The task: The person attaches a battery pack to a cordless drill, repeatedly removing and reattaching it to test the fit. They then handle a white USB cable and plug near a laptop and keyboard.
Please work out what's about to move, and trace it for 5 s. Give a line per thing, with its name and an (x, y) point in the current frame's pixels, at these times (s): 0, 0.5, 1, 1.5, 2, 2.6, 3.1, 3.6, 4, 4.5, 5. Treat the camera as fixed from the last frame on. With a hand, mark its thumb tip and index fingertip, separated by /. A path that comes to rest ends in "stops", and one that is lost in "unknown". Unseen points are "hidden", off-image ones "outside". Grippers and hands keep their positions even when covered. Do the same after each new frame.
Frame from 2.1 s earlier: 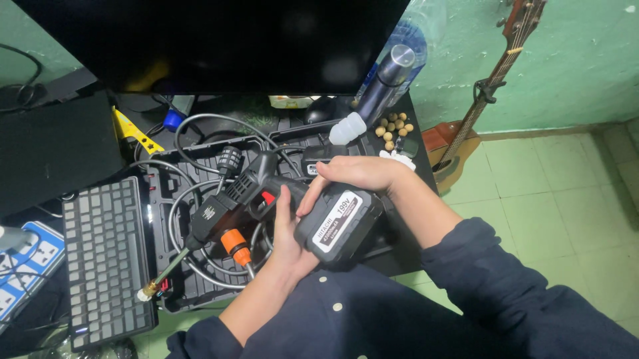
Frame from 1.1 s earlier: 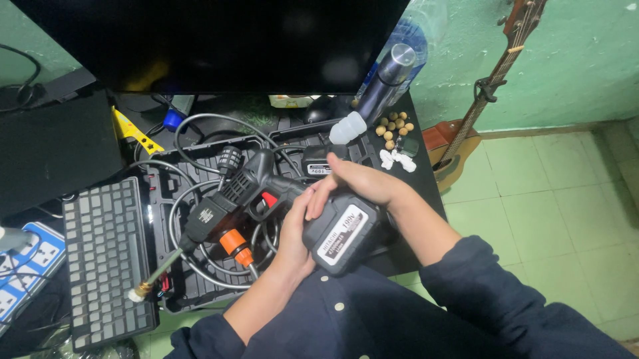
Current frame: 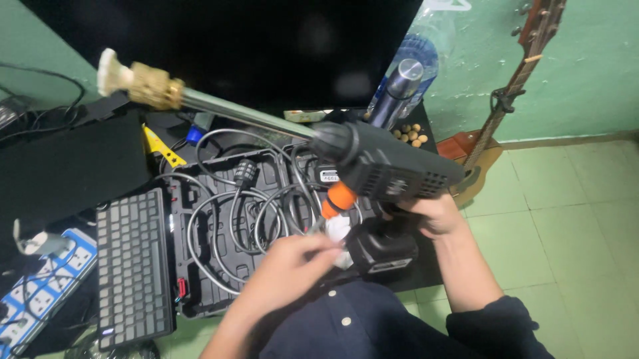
black cordless drill-style spray gun: (389, 168) (425, 199) (411, 207) (393, 204) (373, 197) (285, 219) (233, 254) (245, 274) (242, 278) (253, 270) (262, 271)
black battery pack with red button: (382, 249) (416, 262) (411, 280) (405, 279) (403, 272) (364, 237) (324, 219) (306, 207) (303, 203) (313, 200) (317, 200)
left hand: (335, 255)/(336, 248) (216, 221)/(249, 206) (301, 211)/(311, 180) (279, 184)/(294, 178) (215, 176)/(229, 176) (253, 215)/(222, 177) (255, 257)/(241, 234) (259, 284)/(246, 258) (243, 225)/(263, 238) (289, 208)/(294, 210) (301, 198)/(316, 212)
right hand: (405, 205)/(395, 179) (434, 224)/(405, 193) (422, 233)/(402, 212) (401, 226)/(384, 215) (391, 219)/(380, 211) (312, 226)/(299, 207) (279, 213)/(271, 197) (307, 195)/(304, 180) (308, 194)/(307, 176) (316, 195)/(316, 176) (320, 194)/(319, 172)

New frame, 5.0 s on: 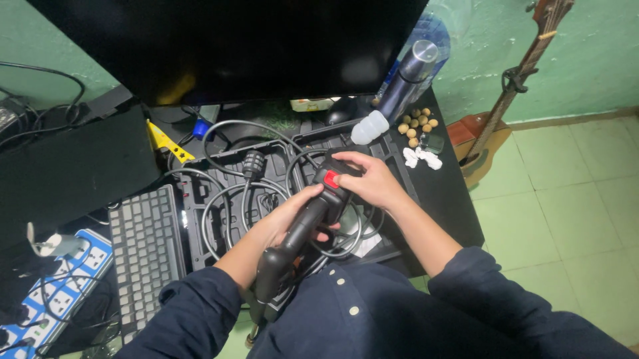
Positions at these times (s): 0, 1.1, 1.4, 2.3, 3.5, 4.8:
black cordless drill-style spray gun: (282, 257) (288, 255) (275, 251) (268, 253) (263, 250) (252, 261)
black battery pack with red button: (337, 184) (365, 165) (394, 168) (389, 214) stops
black battery pack with red button: (363, 154) (363, 154) (363, 154) (360, 168) (352, 170) (311, 173)
left hand: (317, 183)/(332, 197) (323, 186)/(331, 187) (306, 181)/(319, 197) (301, 212)/(309, 192) (295, 210)/(281, 178) (314, 223)/(290, 196)
right hand: (338, 179)/(334, 157) (347, 153)/(346, 135) (397, 143)/(390, 146) (359, 180)/(361, 152) (355, 183)/(336, 166) (321, 194)/(315, 153)

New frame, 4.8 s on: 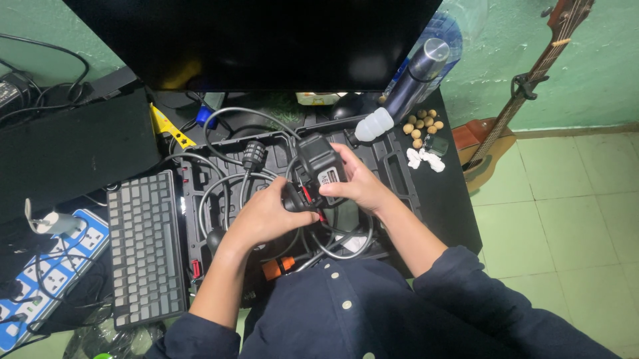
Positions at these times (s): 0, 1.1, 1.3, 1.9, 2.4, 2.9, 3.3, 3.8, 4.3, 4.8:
black battery pack with red button: (321, 170) (340, 197) (338, 198) (336, 202) (340, 212) (350, 191) (332, 189) (331, 193) (341, 202) (344, 213)
left hand: (314, 220)/(292, 191) (320, 223)/(307, 181) (320, 223)/(307, 181) (319, 224)/(309, 185) (316, 223)/(306, 186) (322, 229)/(304, 192) (323, 229)/(304, 193) (315, 217)/(317, 197) (313, 179)/(322, 223) (324, 184)/(324, 229)
right hand: (324, 191)/(320, 149) (354, 188)/(334, 167) (358, 200)/(335, 168) (350, 197)/(330, 174) (353, 253)/(334, 169) (354, 189)/(340, 174) (329, 197)/(322, 164) (329, 214)/(322, 173) (333, 221)/(328, 177) (337, 234)/(331, 193)

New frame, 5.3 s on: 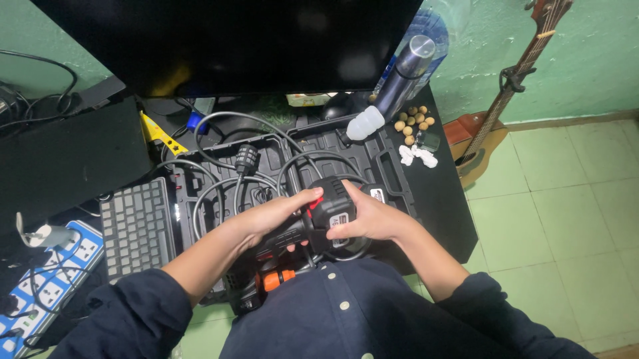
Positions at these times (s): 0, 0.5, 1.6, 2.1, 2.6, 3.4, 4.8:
black cordless drill-style spray gun: (247, 266) (246, 267) (249, 268) (247, 266) (250, 252) (252, 226) (238, 217)
black battery pack with red button: (332, 212) (332, 214) (336, 214) (333, 212) (329, 203) (320, 192) (257, 139)
left hand: (319, 188)/(319, 228) (320, 194)/(321, 228) (327, 191)/(328, 226) (323, 192)/(321, 230) (300, 185)/(298, 193) (337, 223)/(305, 190) (241, 146)/(252, 150)
right hand: (330, 237)/(323, 194) (332, 241)/(325, 199) (335, 244)/(326, 200) (338, 238)/(324, 193) (309, 192)/(306, 164) (314, 165)/(319, 185) (271, 116)/(261, 132)

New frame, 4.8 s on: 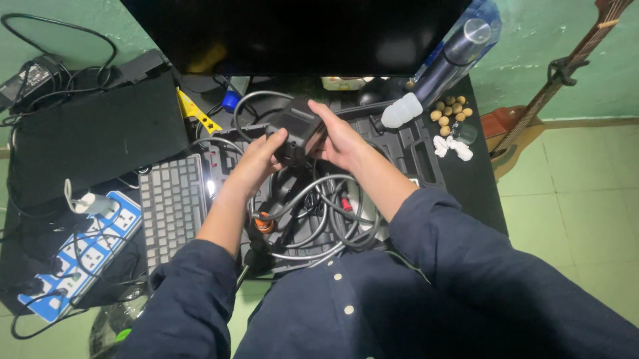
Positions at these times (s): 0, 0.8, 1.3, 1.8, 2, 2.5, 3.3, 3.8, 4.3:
black cordless drill-style spray gun: (275, 204) (308, 199) (285, 205) (285, 218) (302, 223) (314, 246) (326, 243) (324, 245) (316, 213)
black battery pack with red button: (298, 127) (371, 175) (377, 173) (376, 169) (354, 168) (360, 170) (366, 170) (369, 166) (385, 159)
left hand: (283, 133)/(290, 138) (327, 196)/(298, 175) (274, 237)/(269, 232) (297, 240)/(283, 215) (313, 250)/(277, 227) (310, 184)/(310, 186) (358, 179)/(348, 163) (355, 180)/(343, 164) (303, 182)/(312, 196)
right hand: (314, 103)/(301, 119) (364, 152)/(357, 151) (373, 153)/(358, 139) (372, 140)/(353, 127) (353, 150)/(346, 137) (356, 162)/(347, 145) (355, 170)/(352, 153) (359, 167)/(359, 147) (378, 144)/(379, 142)

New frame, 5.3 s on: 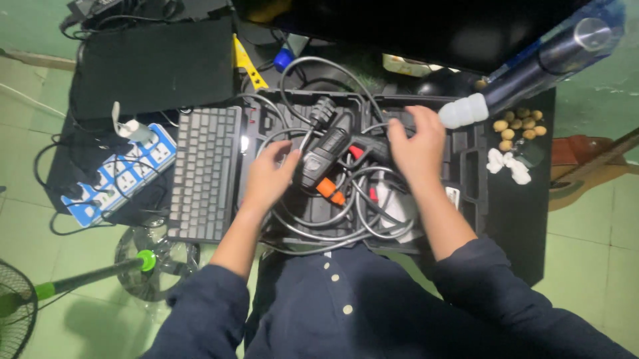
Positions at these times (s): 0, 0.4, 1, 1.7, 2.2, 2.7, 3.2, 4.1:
black cordless drill-style spray gun: (327, 155) (303, 133) stops
black battery pack with red button: (404, 135) (397, 150) stops
white USB cable with plug: hidden hidden (187, 140) (208, 115) (184, 115) (204, 145) (202, 172) (192, 171)
closed black laptop: (155, 70) (155, 70) (179, 64) (181, 67) (176, 61) (177, 58) (170, 64) (170, 64)
left hand: (296, 154)/(289, 146) (123, 146)/(129, 146) (190, 135)/(196, 134) (221, 115)/(217, 119) (191, 128)/(198, 133) (189, 179)/(195, 186) (179, 183)/(191, 185) (196, 130)/(207, 135)
right hand: (394, 124)/(407, 111) (224, 151)/(228, 137) (207, 103)/(197, 89) (207, 101)/(201, 86) (206, 95)/(202, 83) (211, 100)/(206, 86) (211, 147)/(216, 135) (184, 189)/(190, 192)

